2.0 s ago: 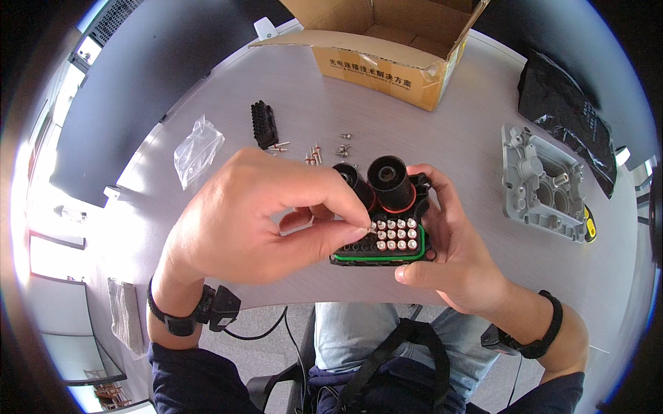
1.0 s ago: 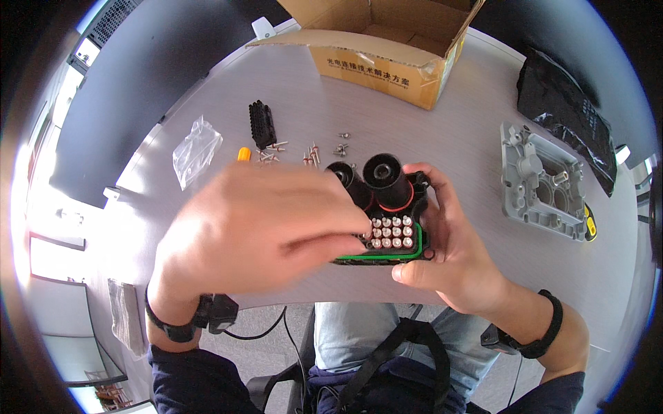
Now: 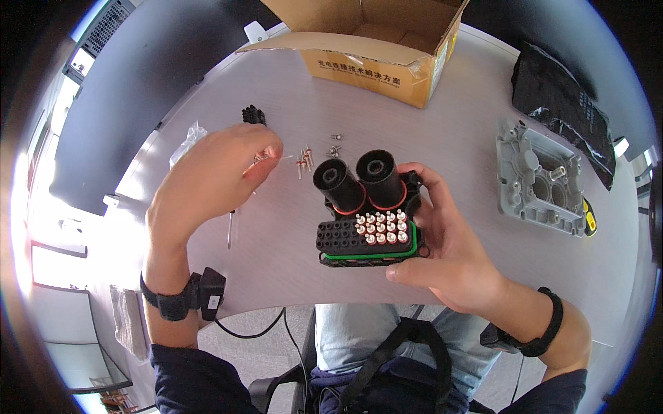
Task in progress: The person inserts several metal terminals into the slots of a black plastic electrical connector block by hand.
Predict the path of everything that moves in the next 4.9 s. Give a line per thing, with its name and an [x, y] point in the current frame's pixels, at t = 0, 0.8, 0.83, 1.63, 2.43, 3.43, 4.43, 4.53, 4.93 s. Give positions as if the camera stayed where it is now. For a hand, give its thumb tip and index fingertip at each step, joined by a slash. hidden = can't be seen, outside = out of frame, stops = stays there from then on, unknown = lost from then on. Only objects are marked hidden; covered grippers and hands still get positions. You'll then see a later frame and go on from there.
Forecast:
black connector block with green seal: [369, 212] [372, 212] [371, 212] [371, 212] [371, 212] [370, 214] [391, 213] [390, 214] [380, 209]
metal pin terminal: [360, 228] hidden hidden hidden hidden [358, 231] [384, 232] [383, 233] [384, 226]
metal pin terminal: [280, 157] hidden hidden [359, 239] hidden [359, 241] [384, 242] [383, 243] [383, 235]
metal pin terminal: hidden hidden hidden hidden hidden hidden [355, 219] [356, 221] [374, 218]
left hand: [271, 166]/[270, 156] [342, 243]/[351, 227] [341, 242]/[349, 226] [340, 240]/[348, 224] [344, 243]/[353, 228] [246, 190]/[252, 179] [339, 226]/[343, 223] [340, 228]/[345, 223] [284, 210]/[287, 197]
right hand: [388, 275]/[396, 165] [387, 270]/[398, 163] [386, 270]/[398, 163] [386, 269]/[398, 163] [385, 268]/[398, 162] [384, 273]/[396, 164] [403, 263]/[411, 155] stops

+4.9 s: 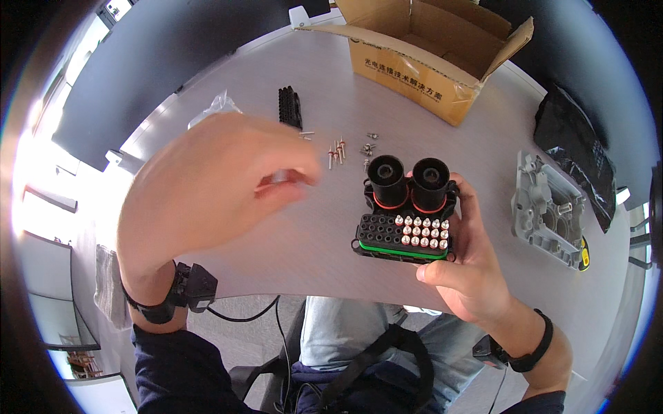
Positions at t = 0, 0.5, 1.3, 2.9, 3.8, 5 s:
black connector block with green seal: [406, 213] [402, 214] [398, 213] [423, 229] [400, 218] [427, 206]
metal pin terminal: [407, 230] [401, 231] [394, 227] hidden [400, 233] [440, 201]
metal pin terminal: [405, 239] [400, 241] [392, 237] [405, 242] [399, 243] [420, 220]
metal pin terminal: [399, 220] [393, 222] [386, 219] hidden [390, 224] [433, 191]
metal pin terminal: hidden hidden [230, 162] hidden [390, 233] [432, 198]
metal pin terminal: hidden hidden hidden hidden [307, 132] [411, 218]
left hand: [319, 196]/[326, 184] [247, 186]/[258, 174] [224, 173]/[219, 168] [367, 227]/[379, 209] [306, 134]/[302, 130] [404, 195]/[410, 183]
right hand: [421, 266]/[441, 169] [420, 275]/[436, 170] [418, 273]/[433, 172] [419, 272]/[436, 172] [416, 278]/[431, 175] [431, 261]/[447, 167]

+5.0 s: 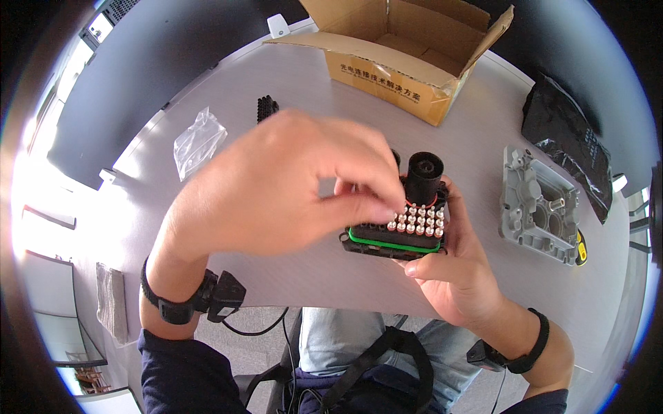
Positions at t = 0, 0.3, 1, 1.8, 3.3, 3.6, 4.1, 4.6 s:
black connector block with green seal: [408, 212] [418, 193] [414, 196] [403, 204] stops
metal pin terminal: [421, 205] [431, 196] [425, 198] [407, 211] [402, 214] stops
metal pin terminal: [401, 227] [430, 205] [424, 206] [406, 221] [401, 223] stops
metal pin terminal: [414, 196] [424, 187] [418, 189] [399, 202] [394, 205] stops
metal pin terminal: [413, 203] [422, 193] [416, 196] [398, 210] [393, 213] stops
metal pin terminal: [392, 225] [421, 202] [415, 205] [396, 218] [392, 222] stops
metal pin terminal: hidden hidden [314, 151] [386, 201] [385, 203] [385, 203] [386, 203] hidden
metal pin terminal: hidden hidden hidden hidden [331, 202] [332, 213] [373, 185] [384, 206]
left hand: [376, 205]/[381, 192] [336, 159]/[336, 146] [314, 154]/[314, 146] [372, 198]/[376, 181] [323, 197]/[326, 184] [321, 202]/[320, 195] [358, 181]/[372, 166] [365, 204]/[375, 193]
right hand: [413, 268]/[429, 169] [428, 258]/[441, 167] [425, 253]/[443, 168] [418, 263]/[432, 169] [416, 267]/[429, 169] stops

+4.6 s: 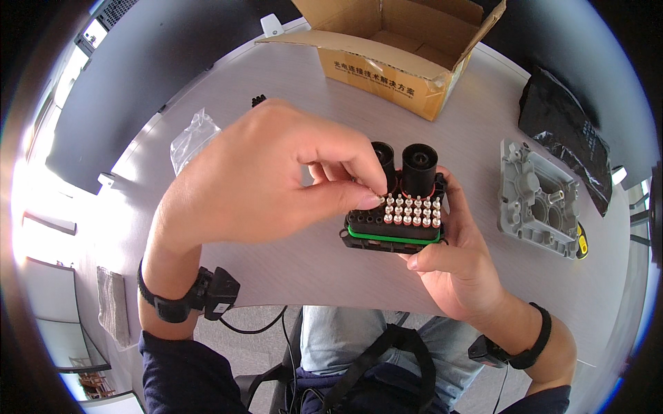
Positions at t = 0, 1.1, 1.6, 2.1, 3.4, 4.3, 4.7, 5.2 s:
metal pin terminal: hidden hidden [316, 168] [372, 212] [376, 219] [377, 219] [381, 211] [381, 191]
metal pin terminal: hidden hidden [328, 147] hidden [331, 140] [333, 278] hidden hidden
left hand: [361, 199]/[370, 188] [317, 163]/[319, 150] [304, 157]/[309, 151] [356, 209]/[356, 192] [323, 149]/[335, 135] [314, 251]/[313, 216] [332, 285]/[305, 249] [330, 276]/[296, 241]
right hand: [416, 265]/[427, 162] [413, 264]/[425, 162] [415, 265]/[427, 163] [415, 265]/[424, 161] [415, 267]/[425, 161] [416, 266]/[425, 162] [417, 258]/[428, 165] [422, 251]/[424, 160]

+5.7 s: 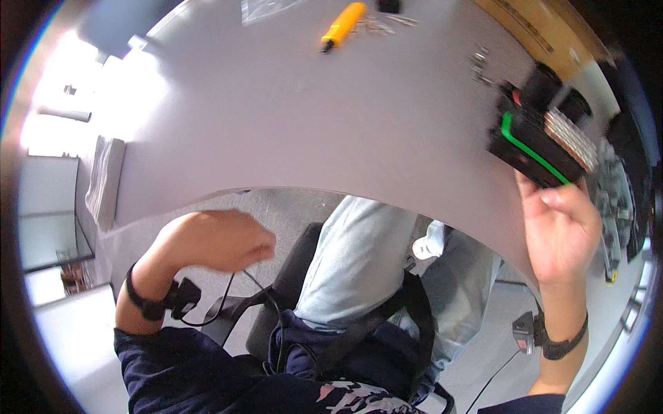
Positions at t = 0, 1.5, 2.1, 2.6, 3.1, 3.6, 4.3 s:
black connector block with green seal: [542, 129] hidden hidden [572, 55] [500, 91] [506, 143] [509, 146]
metal pin terminal: hidden [257, 207] hidden hidden hidden [513, 89] [507, 127]
left hand: [265, 260]/[259, 256] [265, 219]/[264, 213] [268, 215]/[269, 215] [211, 225]/[213, 217] unknown

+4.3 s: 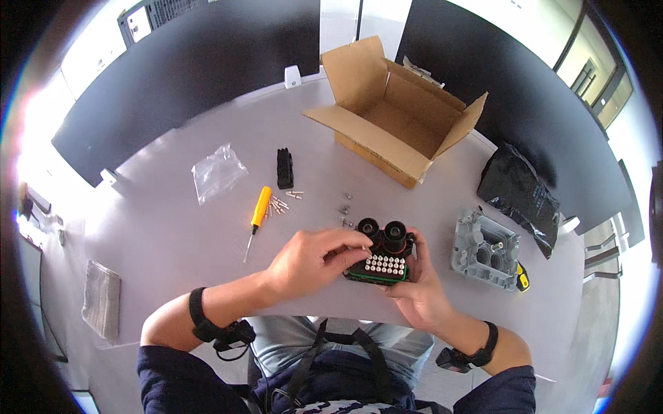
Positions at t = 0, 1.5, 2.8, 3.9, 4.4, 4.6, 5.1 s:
black connector block with green seal: [379, 256] [395, 260] [385, 260] stops
metal pin terminal: [369, 252] hidden [371, 268] hidden [374, 268] stops
metal pin terminal: hidden hidden [316, 201] [365, 265] [373, 274] stops
left hand: [357, 250]/[359, 241] [360, 268]/[372, 254] [296, 196]/[297, 191] [355, 270]/[360, 257] [303, 235]/[304, 221] [280, 211]/[280, 203] [293, 200]/[292, 194]

